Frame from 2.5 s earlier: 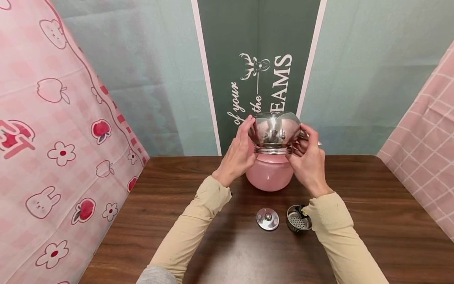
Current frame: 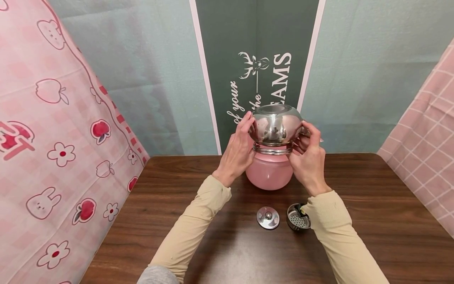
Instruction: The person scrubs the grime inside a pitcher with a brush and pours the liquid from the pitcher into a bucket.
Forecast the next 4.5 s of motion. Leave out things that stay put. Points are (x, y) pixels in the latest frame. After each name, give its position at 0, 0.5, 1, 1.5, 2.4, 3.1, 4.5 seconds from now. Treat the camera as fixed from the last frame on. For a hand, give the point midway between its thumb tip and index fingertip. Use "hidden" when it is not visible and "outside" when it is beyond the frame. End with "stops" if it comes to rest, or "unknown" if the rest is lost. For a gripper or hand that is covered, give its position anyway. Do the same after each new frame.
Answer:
stainless steel teapot pitcher: (275, 128) (275, 128) (275, 127) (273, 130) (269, 131) (267, 132) (262, 135)
left hand: (257, 134) (256, 133) (256, 134) (257, 134) (256, 132) (255, 126) (249, 125)
right hand: (305, 136) (305, 136) (304, 136) (300, 135) (294, 130) (293, 127) (287, 125)

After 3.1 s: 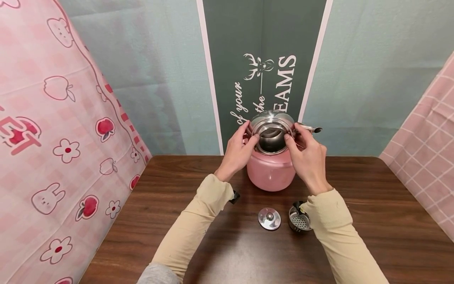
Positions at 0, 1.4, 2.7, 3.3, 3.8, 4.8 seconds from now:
stainless steel teapot pitcher: (272, 133) (266, 136) (244, 157) (232, 168) (225, 175) (218, 188)
left hand: (259, 127) (253, 125) (229, 150) (217, 160) (209, 166) (204, 181)
right hand: (298, 128) (291, 127) (266, 143) (254, 153) (245, 161) (238, 173)

